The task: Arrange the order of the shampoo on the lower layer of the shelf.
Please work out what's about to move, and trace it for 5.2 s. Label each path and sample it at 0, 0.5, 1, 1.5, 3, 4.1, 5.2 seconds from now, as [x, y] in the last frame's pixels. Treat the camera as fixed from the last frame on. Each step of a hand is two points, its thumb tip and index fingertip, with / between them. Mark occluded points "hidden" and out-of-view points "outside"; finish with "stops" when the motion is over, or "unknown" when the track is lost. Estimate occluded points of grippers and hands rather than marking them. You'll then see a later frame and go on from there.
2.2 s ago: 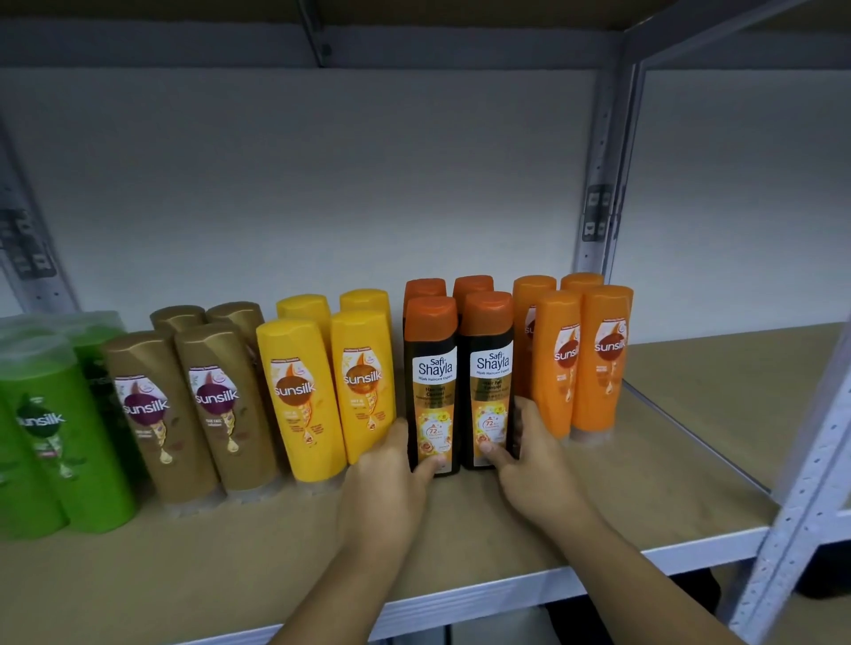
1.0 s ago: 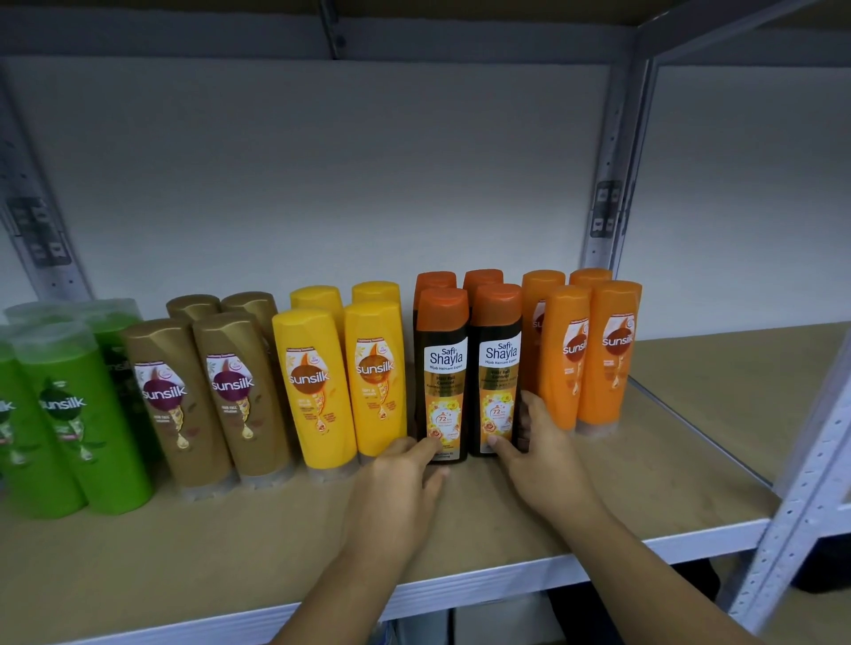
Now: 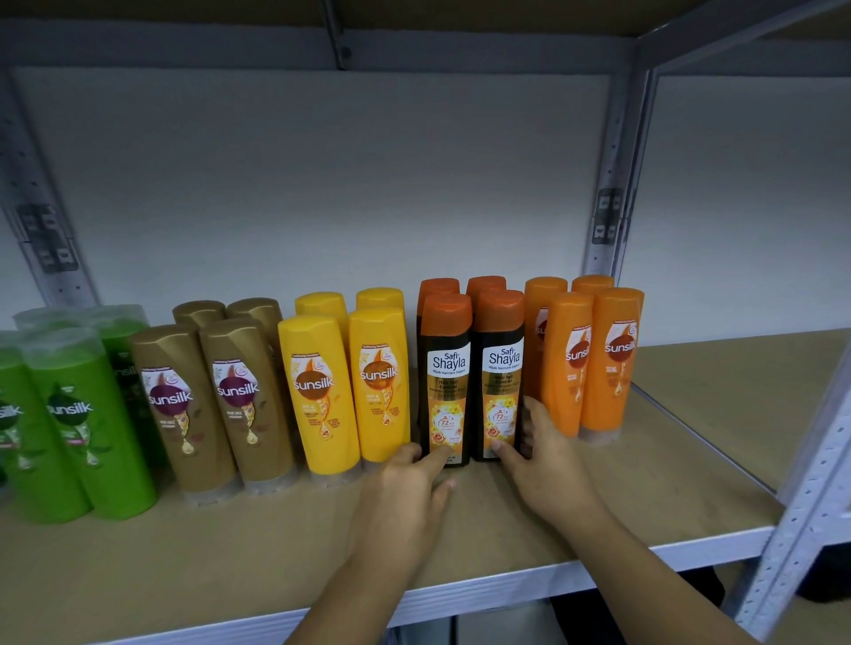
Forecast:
left hand: [454, 469]/[449, 428] [454, 470]/[451, 424] [470, 458]/[473, 415] [456, 257]/[450, 242] [467, 327]/[456, 304] [606, 312]/[589, 282] [590, 319]/[589, 292]
right hand: [497, 443]/[513, 393] [498, 444]/[511, 395] [519, 429]/[508, 375] [490, 254]/[478, 241] [494, 311]/[478, 283] [635, 305]/[622, 263] [610, 304]/[597, 279]

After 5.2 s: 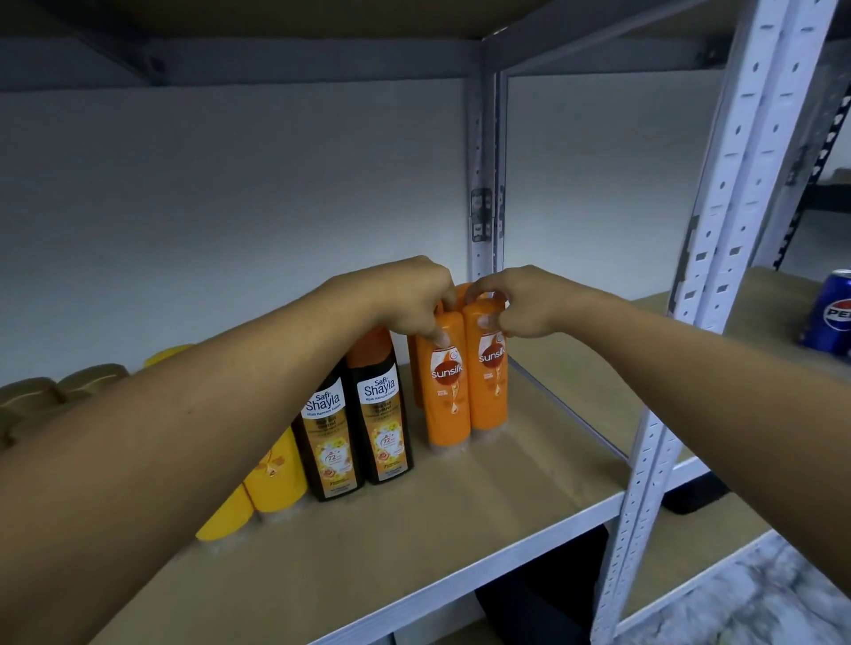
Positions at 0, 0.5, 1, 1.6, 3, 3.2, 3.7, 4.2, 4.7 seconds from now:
left hand: [456, 338]/[458, 307] [450, 339]/[452, 309] [452, 333]/[448, 314] [440, 304]/[432, 286] [448, 301]/[438, 301] [448, 300]/[439, 304] [448, 299]/[443, 297] [325, 308]/[348, 288] outside/[25, 438]
right hand: [475, 319]/[465, 292] [474, 321]/[460, 294] [469, 321]/[454, 295] [454, 289]/[451, 284] [451, 292]/[449, 289] [451, 294]/[450, 289] [441, 287]/[443, 281] [381, 302]/[375, 275] [151, 479]/[160, 390]

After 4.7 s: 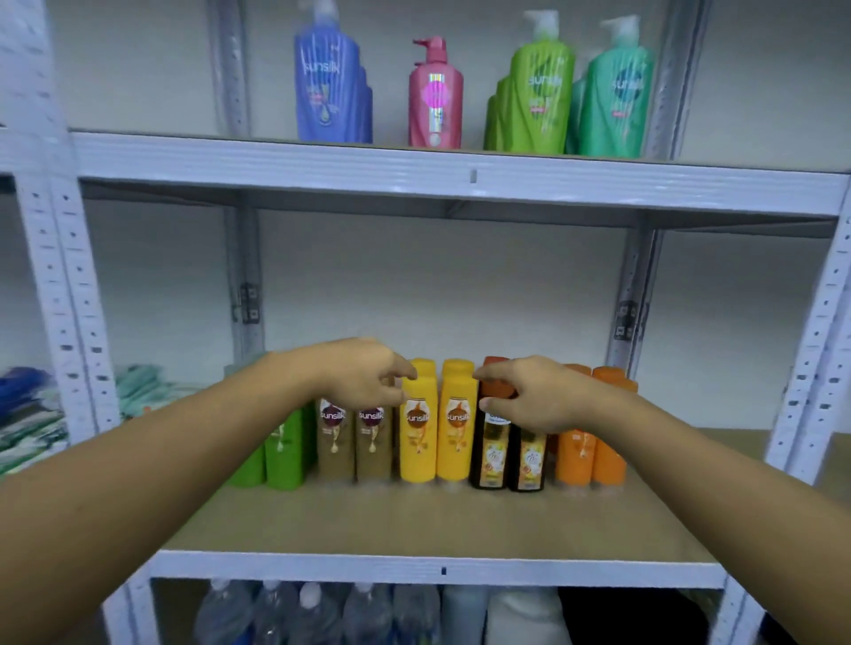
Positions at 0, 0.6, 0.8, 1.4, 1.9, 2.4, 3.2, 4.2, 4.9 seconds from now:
orange Sunsilk bottle: [576, 452] [576, 452] [576, 452] [576, 437] [582, 434] stops
orange Sunsilk bottle: [610, 459] [610, 459] [610, 459] [614, 433] [624, 425] [618, 406] stops
left hand: [408, 390]/[418, 372] [395, 408]/[402, 380] [435, 402]/[444, 375] [605, 394]/[598, 371] [609, 404]/[604, 388] [593, 356]/[593, 349] [589, 380]/[587, 367] [513, 399]/[513, 377] [524, 394]/[525, 376]
right hand: [480, 398]/[472, 367] [473, 416]/[466, 379] [501, 419]/[493, 382] [629, 399]/[626, 374] [622, 399]/[613, 373] [604, 361]/[604, 350] [603, 370]/[596, 365] [531, 390]/[519, 369] [542, 386]/[529, 367]

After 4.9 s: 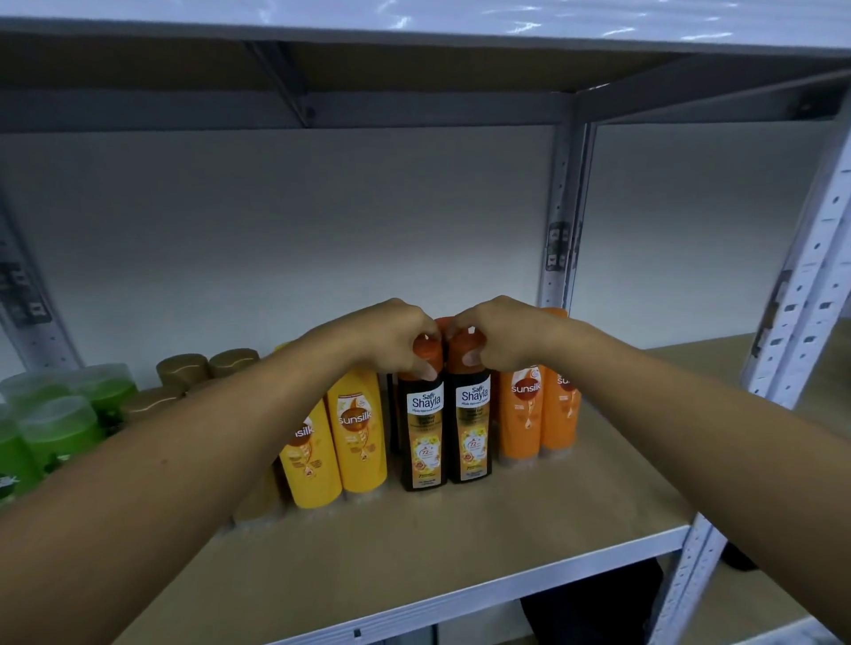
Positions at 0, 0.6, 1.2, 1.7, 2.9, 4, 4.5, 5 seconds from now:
black Safi Shayla bottle: [469, 407] [473, 425] stops
yellow Sunsilk bottle: [358, 428] [358, 428] [358, 428] [358, 428] [361, 429] [378, 436] stops
left hand: [440, 372]/[440, 345] [423, 315]/[424, 299] [431, 333]/[426, 323] [433, 320]/[425, 306] [313, 408]/[322, 369] [318, 357]/[316, 337] [329, 352]/[329, 336] [317, 342]/[319, 318]
right hand: [463, 358]/[444, 333] [456, 314]/[447, 297] [450, 330]/[439, 320] [447, 314]/[435, 296] [341, 393]/[328, 353] [336, 353]/[328, 330] [350, 350]/[340, 330] [343, 334]/[341, 312]

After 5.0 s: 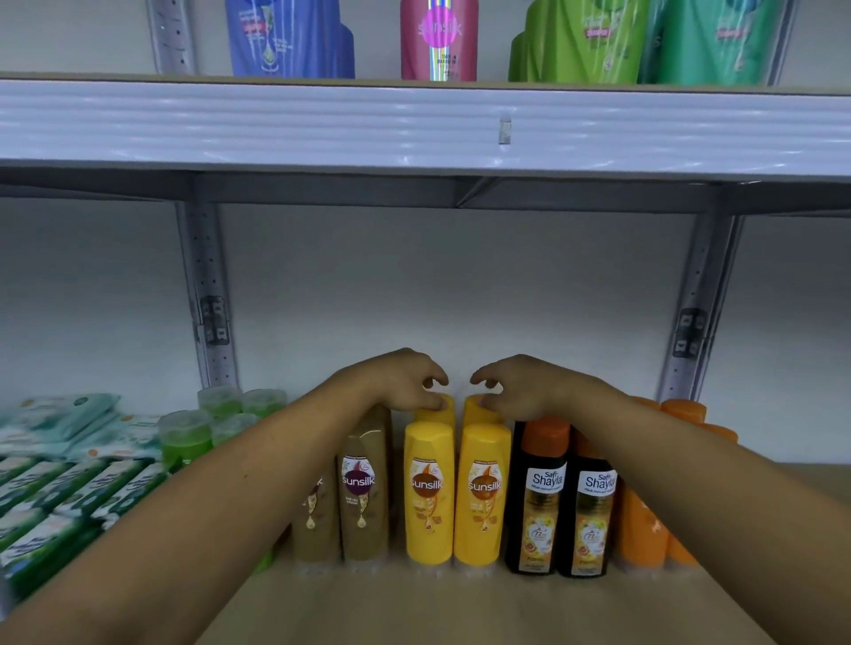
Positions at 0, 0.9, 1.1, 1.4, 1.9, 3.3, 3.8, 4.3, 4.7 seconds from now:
brown Sunsilk bottle: [315, 512] [299, 505] stops
brown Sunsilk bottle: hidden hidden hidden hidden [353, 410] [370, 407] stops
left hand: [449, 400]/[448, 376] [293, 474]/[317, 419] [306, 474]/[333, 420] [313, 460]/[336, 419] [319, 462]/[337, 426] [349, 402]/[345, 383] [249, 457]/[261, 423] [111, 640]/[134, 580] [173, 601]/[165, 525]
right hand: [475, 397]/[470, 374] [351, 472]/[342, 429] [345, 462]/[337, 422] [348, 455]/[340, 424] [346, 460]/[341, 424] [363, 407]/[361, 381] [298, 450]/[306, 426] [187, 639]/[218, 565] [199, 614]/[234, 561]

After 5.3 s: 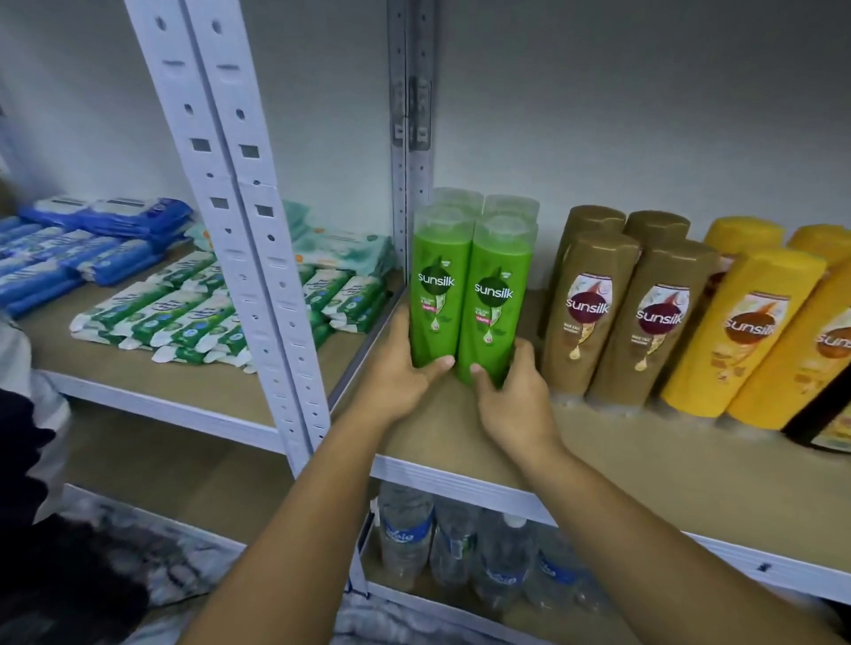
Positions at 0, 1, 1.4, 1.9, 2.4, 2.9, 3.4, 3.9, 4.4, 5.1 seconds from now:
green Sunsilk bottle: [511, 209] [511, 209] [511, 209] [511, 209] [511, 209] [511, 209] [513, 213] [505, 210] [514, 211] [527, 213]
left hand: [456, 363]/[425, 303] [441, 362]/[424, 306] [441, 365]/[424, 307] [446, 362]/[428, 304] [446, 420]/[426, 399] [440, 250]/[436, 226] [493, 200]/[486, 186] [474, 201]/[475, 194] [631, 236]/[617, 214] [644, 194]/[632, 180]
right hand: [477, 368]/[498, 347] [479, 379]/[494, 349] [484, 381]/[497, 346] [482, 382]/[497, 350] [490, 445]/[498, 419] [530, 266]/[516, 243] [504, 199]/[503, 191] [487, 199]/[487, 196] [673, 257]/[656, 232] [661, 207]/[654, 188]

